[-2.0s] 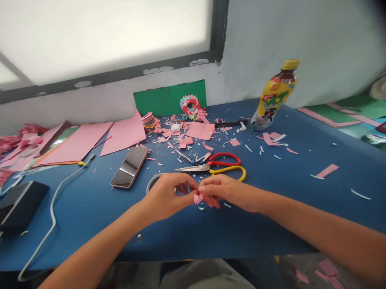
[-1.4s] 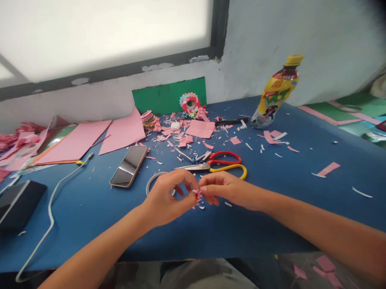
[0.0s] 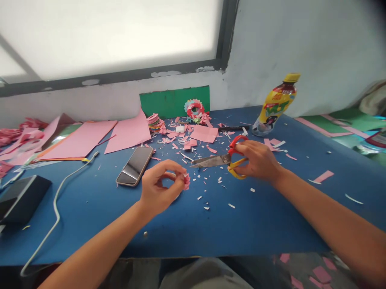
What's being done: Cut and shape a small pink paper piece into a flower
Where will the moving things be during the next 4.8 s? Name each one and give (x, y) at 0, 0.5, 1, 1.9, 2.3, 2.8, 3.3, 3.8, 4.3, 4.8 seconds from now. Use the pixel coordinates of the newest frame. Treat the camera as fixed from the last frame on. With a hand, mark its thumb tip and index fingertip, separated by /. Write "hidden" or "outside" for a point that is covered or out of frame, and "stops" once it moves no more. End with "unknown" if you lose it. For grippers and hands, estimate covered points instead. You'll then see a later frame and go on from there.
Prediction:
small pleated pink paper piece: (186, 181) (181, 180) (183, 182) (183, 183) (181, 183) (180, 184) (180, 185) (181, 187) (187, 190) (187, 190)
red and yellow handled scissors: (229, 159) (225, 164) (226, 165) (223, 165) (222, 167) (222, 167) (223, 167) (222, 168) (226, 170) (227, 170)
left hand: (184, 176)/(187, 175) (179, 174)/(181, 173) (182, 177)/(182, 177) (181, 177)/(180, 179) (179, 176)/(177, 178) (177, 176)/(175, 180) (179, 177)/(176, 181) (182, 179)/(178, 178) (184, 189)/(189, 183) (181, 188)/(190, 183)
right hand: (226, 166)/(227, 153) (225, 171)/(225, 157) (227, 171)/(231, 156) (225, 168)/(230, 157) (221, 168)/(228, 157) (222, 168)/(229, 159) (222, 170)/(228, 159) (225, 173)/(228, 160) (223, 171)/(230, 161) (225, 172)/(231, 162)

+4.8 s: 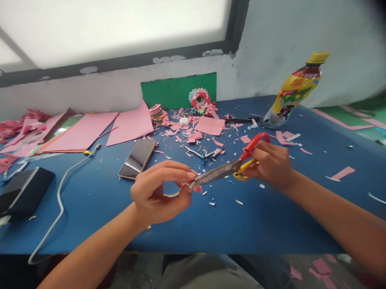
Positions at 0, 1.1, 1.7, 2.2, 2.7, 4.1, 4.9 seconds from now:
small pleated pink paper piece: (194, 187) (180, 166) (179, 166) (178, 167) (177, 166) (197, 180) (197, 180)
red and yellow handled scissors: (238, 165) (238, 156) (236, 154) (236, 154) (233, 154) (236, 136) (235, 140)
left hand: (187, 184)/(200, 179) (181, 168)/(187, 169) (180, 168)/(186, 165) (180, 167)/(187, 165) (181, 165)/(185, 164) (176, 154)/(172, 149) (151, 155)/(132, 138)
right hand: (235, 166)/(242, 156) (234, 161)/(246, 147) (235, 156)/(246, 145) (239, 151)/(245, 145) (232, 154)/(244, 144) (237, 144)/(242, 134) (235, 146)/(239, 135)

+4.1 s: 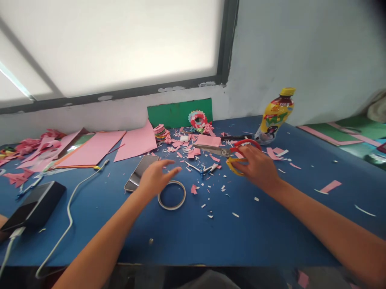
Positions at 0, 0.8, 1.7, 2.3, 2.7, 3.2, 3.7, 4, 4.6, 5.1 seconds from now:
red and yellow handled scissors: (229, 153) (228, 156) (226, 157) (222, 161) (220, 166) (218, 166) (220, 162) (221, 159) stops
left hand: (178, 169)/(174, 164) (155, 169)/(139, 154) (153, 171)/(142, 160) (158, 167)/(142, 155) (185, 170)/(187, 165) (179, 168)/(180, 169) (179, 163)/(174, 161) (180, 164)/(173, 163) (180, 162)/(175, 153) (179, 162)/(176, 158)
right hand: (229, 160)/(234, 151) (228, 161)/(231, 152) (226, 162)/(231, 153) (224, 167)/(228, 155) (223, 169)/(227, 159) (221, 171)/(226, 160) (223, 167)/(228, 156) (224, 165)/(229, 155) stops

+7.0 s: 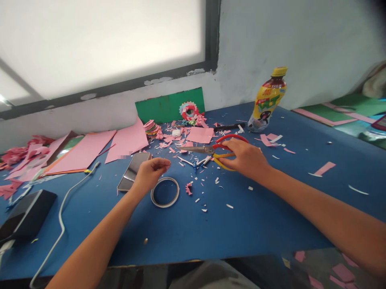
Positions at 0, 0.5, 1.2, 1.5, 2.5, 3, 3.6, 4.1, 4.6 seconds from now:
small pleated pink paper piece: (189, 188) (189, 188) (189, 188) (189, 188) (189, 188) (189, 188) (186, 191) (178, 181) (186, 189)
red and yellow handled scissors: (214, 151) (213, 151) (214, 150) (212, 151) (212, 150) (216, 154) (213, 155) (221, 149) (226, 149)
smartphone: (133, 171) (133, 171) (137, 171) (138, 171) (138, 166) (144, 163) (136, 172) stops
left hand: (170, 168)/(170, 165) (169, 164)/(172, 164) (147, 167)/(128, 153) (147, 167)/(129, 153) (147, 163)/(128, 148) (159, 163)/(154, 156) (186, 192)/(193, 194) (181, 174)/(183, 172) (186, 181)/(188, 179)
right hand: (218, 156)/(220, 145) (217, 157)/(220, 146) (218, 157)/(220, 145) (218, 158)/(221, 147) (219, 155)/(221, 146) (219, 159)/(220, 153) (218, 159)/(218, 152) (222, 152)/(220, 147) (210, 163)/(207, 165)

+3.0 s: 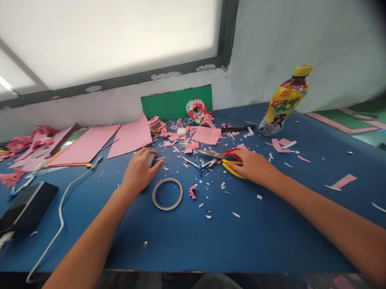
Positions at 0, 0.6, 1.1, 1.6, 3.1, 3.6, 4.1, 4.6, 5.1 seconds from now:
small pleated pink paper piece: (193, 192) (190, 195) (183, 185) (194, 196) (190, 168) (203, 181) (203, 199) (210, 209) (209, 209)
red and yellow handled scissors: (224, 157) (220, 157) (230, 151) (236, 154) stops
smartphone: (147, 162) (139, 171) stops
blue and silver drawing compass: (200, 167) (200, 167) (200, 167) (201, 168) (211, 185) (211, 174) (247, 159) (276, 195) (277, 232)
left hand: (162, 162)/(157, 155) (190, 195)/(197, 198) (187, 178)/(190, 176) (194, 188)/(196, 185) (193, 166)/(192, 161) (204, 176)/(204, 171) (206, 193)/(203, 192) (208, 206)/(210, 199) (206, 200)/(208, 198)
right hand: (226, 162)/(227, 156) (225, 162)/(225, 155) (230, 155)/(228, 149) (217, 166)/(212, 167) (210, 188)/(207, 187) (220, 191)/(222, 191) (226, 177)/(225, 180) (229, 203)/(227, 211) (232, 213)/(218, 227)

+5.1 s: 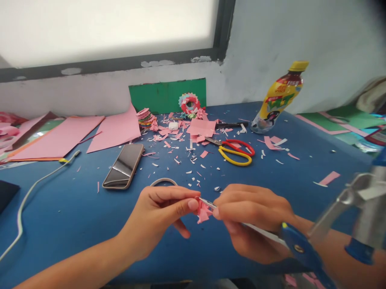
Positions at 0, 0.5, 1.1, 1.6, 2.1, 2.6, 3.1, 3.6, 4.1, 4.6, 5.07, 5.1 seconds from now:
small pleated pink paper piece: (203, 211) (202, 206) (200, 205) (200, 204) (199, 203) (199, 202) (199, 203) (200, 201) (199, 208) (201, 213) stops
left hand: (200, 201)/(202, 198) (199, 198)/(201, 198) (196, 191)/(197, 195) (196, 193)/(196, 194) (198, 193)/(198, 193) (195, 189)/(197, 195) (196, 192)/(196, 195) (197, 191)/(199, 194) (197, 194)/(199, 197) (204, 202)/(202, 198) (204, 207)/(205, 198) (204, 207)/(205, 198)
right hand: (231, 215)/(216, 236) (221, 216)/(206, 227) (222, 216)/(208, 226) (220, 215)/(209, 225) (218, 214)/(206, 224) (217, 215)/(204, 222) (224, 210)/(209, 225) (226, 207)/(212, 221) (229, 212)/(214, 227) (225, 209)/(212, 226) (220, 207)/(211, 224) (219, 206)/(212, 223)

